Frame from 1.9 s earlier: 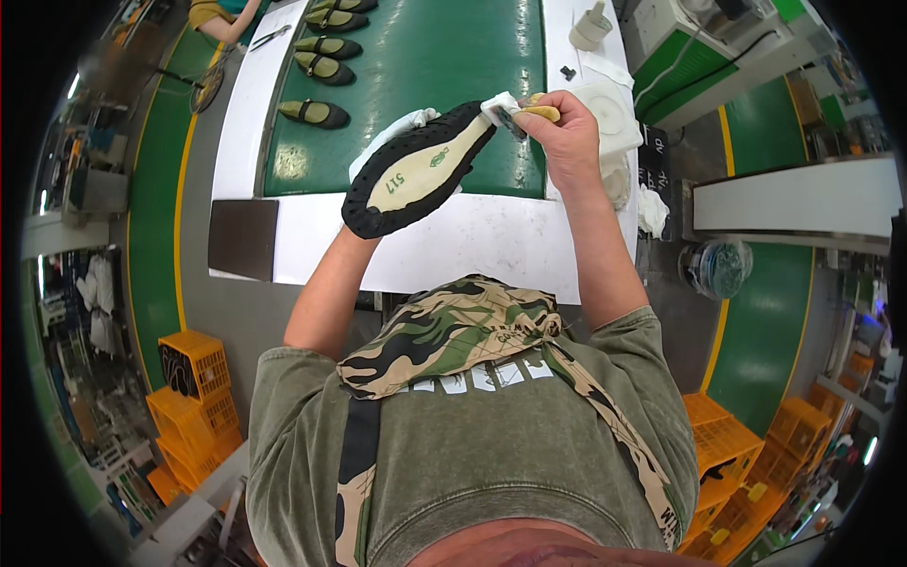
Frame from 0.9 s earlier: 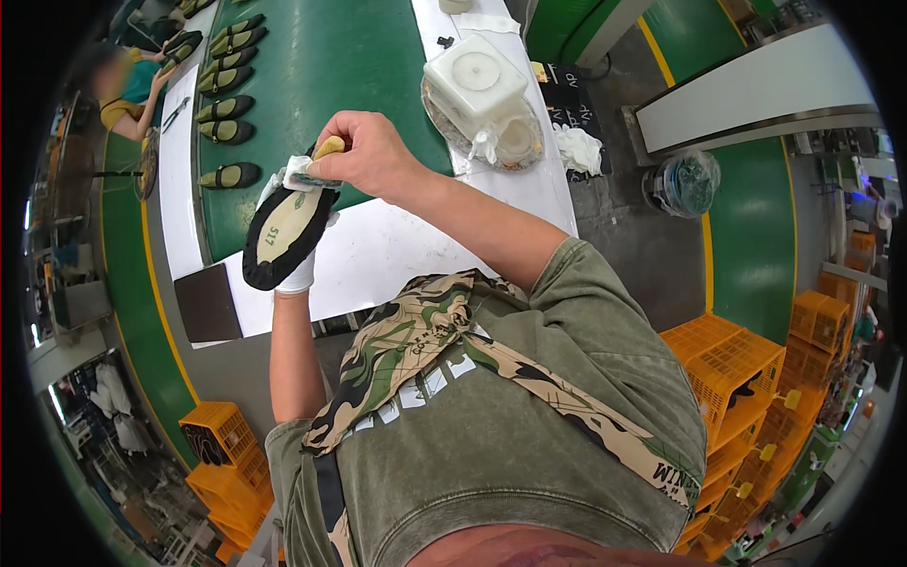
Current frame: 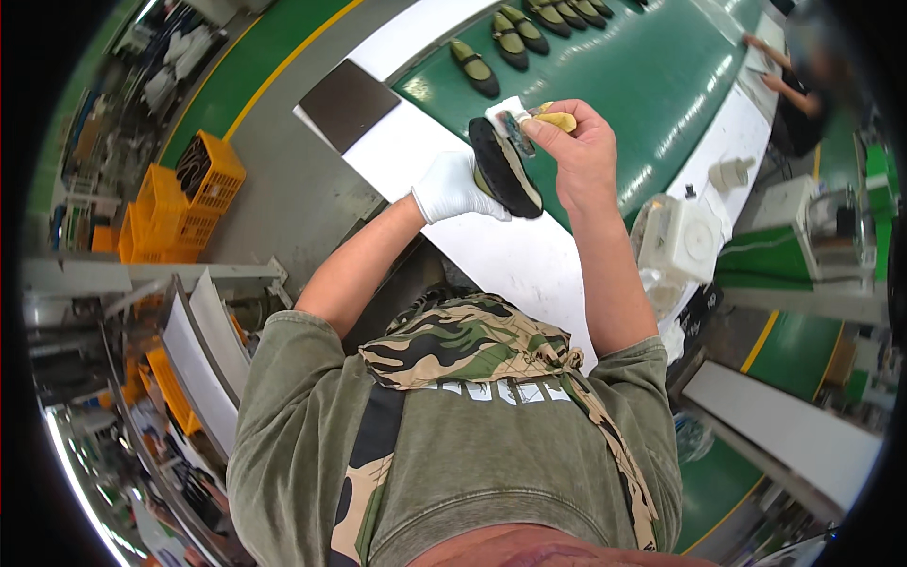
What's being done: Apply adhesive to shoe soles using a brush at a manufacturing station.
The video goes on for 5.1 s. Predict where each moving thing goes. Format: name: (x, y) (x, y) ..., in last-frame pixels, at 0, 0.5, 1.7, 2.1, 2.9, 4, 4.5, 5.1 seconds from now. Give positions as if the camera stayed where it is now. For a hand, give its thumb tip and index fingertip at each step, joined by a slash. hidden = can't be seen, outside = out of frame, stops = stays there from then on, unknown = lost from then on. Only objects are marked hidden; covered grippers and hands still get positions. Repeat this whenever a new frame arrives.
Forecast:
yellow-handled brush with white pad: (531, 125) (368, 107) (271, 227) (315, 198) (497, 160) (574, 136) (524, 103) (419, 61)
black shoe on green last: (503, 169) (362, 196) (237, 260) (180, 379) hidden hidden hidden (224, 455)
black shoe on green last: (475, 68) (475, 68) (475, 68) (475, 68) (475, 68) (480, 69) (464, 96) (418, 132)
left hand: (509, 215)/(510, 170) (354, 205)/(390, 184) (232, 254)/(254, 233) (181, 380)/(189, 362) (232, 239)/(219, 222) (481, 70)/(493, 63) (482, 122)/(491, 93) (434, 171)/(428, 131)
right hand: (530, 122)/(542, 114) (368, 111)/(377, 98) (278, 228)/(272, 215) (318, 200)/(314, 186) (494, 160)/(503, 157) (575, 134)/(581, 143) (523, 97)/(535, 101) (415, 61)/(430, 51)

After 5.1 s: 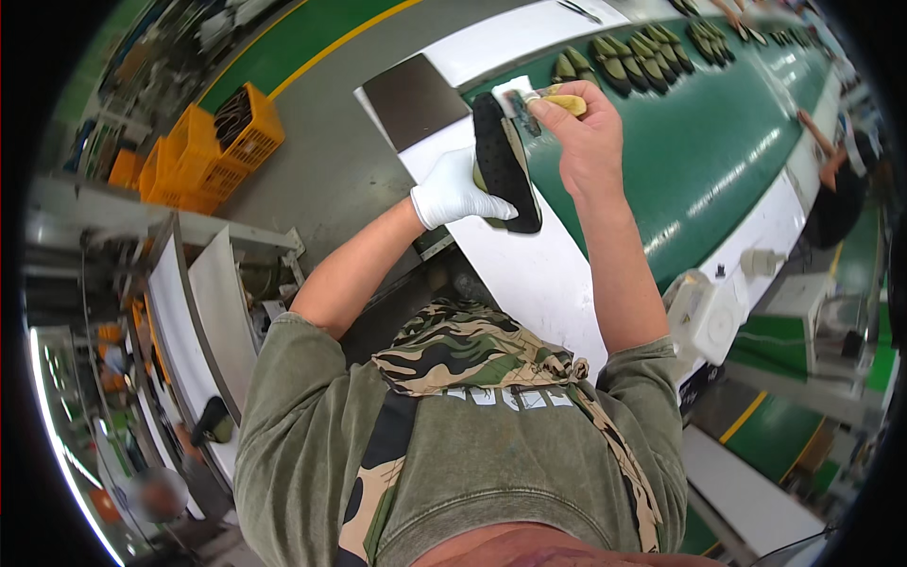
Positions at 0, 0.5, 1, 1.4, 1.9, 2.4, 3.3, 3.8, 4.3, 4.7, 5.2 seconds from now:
yellow-handled brush with white pad: (539, 103) (380, 167) (268, 188) (289, 231) (369, 156) (535, 146) (639, 242) (633, 209) (589, 117) (589, 137) (598, 164)
black shoe on green last: (503, 164) (330, 197) (256, 238) (237, 259) (181, 293) hidden hidden hidden hidden hidden hidden
black shoe on green last: (565, 71) (565, 71) (565, 71) (565, 71) (565, 71) (565, 71) (553, 100) (533, 68) (516, 98) (531, 142) (548, 168)
left hand: (515, 213)/(516, 168) (337, 200)/(374, 167) (261, 235)/(286, 199) (239, 251)/(257, 220) (172, 286)/(179, 264) (131, 365)/(138, 364) (548, 97)/(553, 99) (531, 78)/(536, 74) (528, 147)/(549, 86) (541, 162)/(557, 119) (553, 180)/(563, 133)
right hand: (536, 102)/(551, 96) (384, 168)/(394, 149) (273, 195)/(276, 177) (294, 238)/(292, 216) (375, 162)/(378, 148) (535, 151)/(546, 144) (642, 241)/(647, 248) (635, 203)/(638, 211) (587, 111)/(595, 117) (587, 134)/(595, 143) (598, 158)/(607, 162)

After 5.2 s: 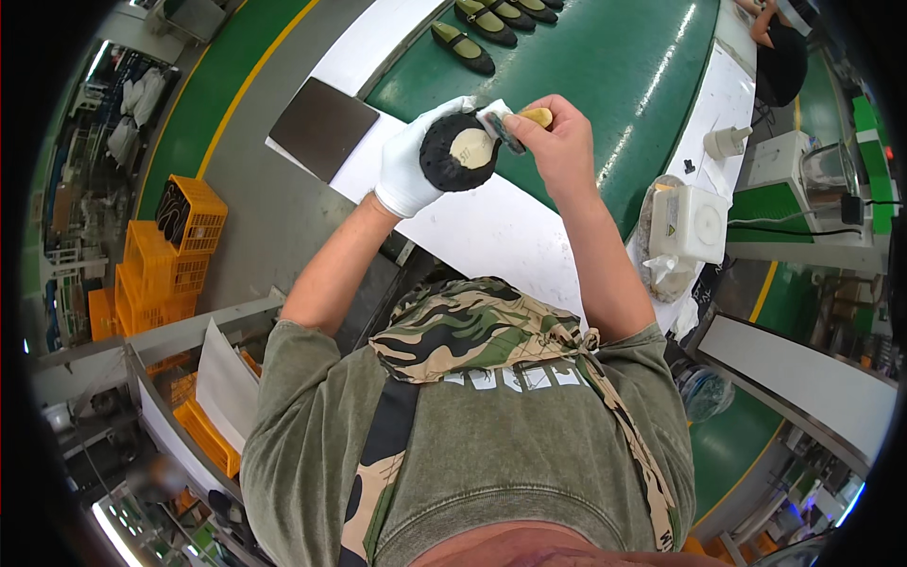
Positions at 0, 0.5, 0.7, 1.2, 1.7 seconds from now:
yellow-handled brush with white pad: (513, 123) (500, 106) (488, 163) (426, 231) (337, 263)
black shoe on green last: (462, 150) (470, 186) (447, 212) (378, 225) (301, 263)
left hand: (474, 158)/(464, 107) (470, 233)/(487, 167) (432, 223)/(472, 171) (354, 217)/(400, 182) (274, 259)/(308, 220)
right hand: (510, 117)/(522, 117) (498, 115)/(515, 110) (488, 160)/(503, 143) (426, 230)/(436, 211) (341, 270)/(340, 248)

